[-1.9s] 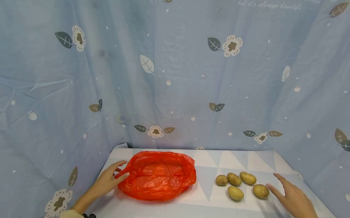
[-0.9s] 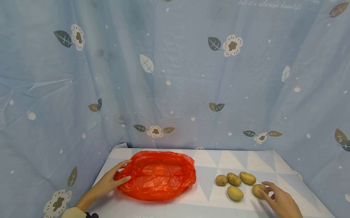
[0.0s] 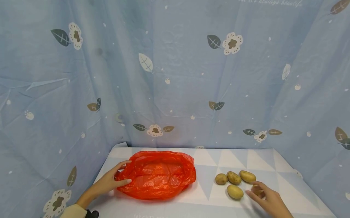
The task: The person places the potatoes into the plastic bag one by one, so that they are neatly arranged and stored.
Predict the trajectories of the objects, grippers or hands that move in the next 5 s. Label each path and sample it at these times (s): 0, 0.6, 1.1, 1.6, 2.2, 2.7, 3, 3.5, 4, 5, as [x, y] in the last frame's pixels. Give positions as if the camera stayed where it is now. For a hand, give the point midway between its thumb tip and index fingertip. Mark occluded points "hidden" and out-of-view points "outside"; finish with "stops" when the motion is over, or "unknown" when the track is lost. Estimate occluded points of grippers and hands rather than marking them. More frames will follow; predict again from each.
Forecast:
yellow potato: [235, 192] [235, 192] [235, 192] [235, 192] [234, 192] [227, 184] [221, 178] [208, 172] [195, 168] [169, 163]
right hand: [248, 188] [236, 191] [231, 193] [229, 194] [228, 194] [223, 184] [216, 178] [203, 174] [191, 169] [163, 165]

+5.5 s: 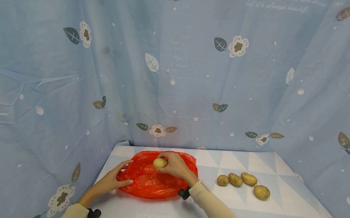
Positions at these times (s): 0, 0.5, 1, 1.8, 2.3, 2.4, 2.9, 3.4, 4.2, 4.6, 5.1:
yellow potato: [160, 163] [152, 163] [148, 165] stops
right hand: [155, 165] [147, 164] [143, 166] [146, 165] [155, 160] [157, 159] [172, 157] [189, 157] [214, 162] [226, 166] [240, 176]

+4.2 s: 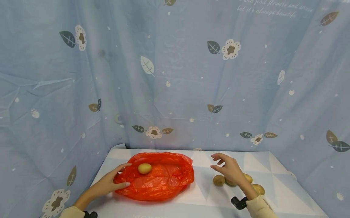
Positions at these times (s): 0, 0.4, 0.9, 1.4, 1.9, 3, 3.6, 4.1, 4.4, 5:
round brownish potato: [258, 190] [258, 190] [258, 190] [258, 190] [257, 190] [256, 190] [257, 189] [254, 184] [252, 181] [246, 178]
right hand: [210, 162] [221, 166] [236, 175] [246, 185] [252, 186] [251, 190] [252, 189] [249, 183] [247, 182] [241, 178]

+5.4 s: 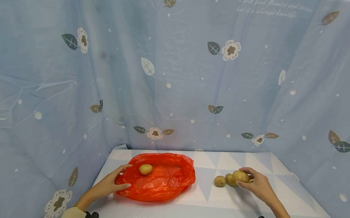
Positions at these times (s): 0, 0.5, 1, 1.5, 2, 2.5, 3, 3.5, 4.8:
round brownish potato: [241, 177] [234, 175] [228, 174] [222, 172] [215, 171] [206, 170] [197, 169] [188, 170] [165, 173]
right hand: [236, 177] [230, 175] [224, 174] [218, 172] [211, 172] [202, 171] [193, 170] [184, 171] [160, 175]

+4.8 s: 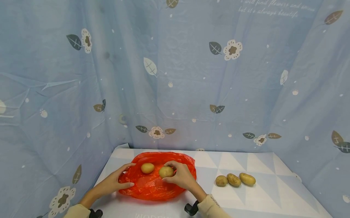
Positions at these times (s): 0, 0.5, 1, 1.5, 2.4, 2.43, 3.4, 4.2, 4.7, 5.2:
round brownish potato: [167, 172] [159, 174] [154, 175] [149, 177] [145, 177] stops
right hand: [161, 173] [153, 175] [149, 176] [144, 178] [140, 179] [140, 180] [151, 174] [173, 167] [191, 166] [209, 168]

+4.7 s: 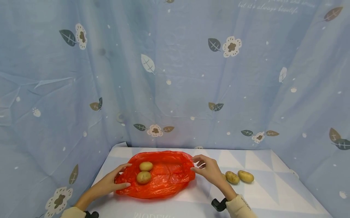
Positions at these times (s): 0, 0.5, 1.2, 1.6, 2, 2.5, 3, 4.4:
oblong yellow potato: [246, 176] [246, 176] [246, 176] [246, 176] [247, 176] [246, 176] [246, 176] [244, 169]
right hand: [190, 165] [208, 166] [232, 170] [240, 172] [244, 174] [245, 175] [242, 175] [241, 169]

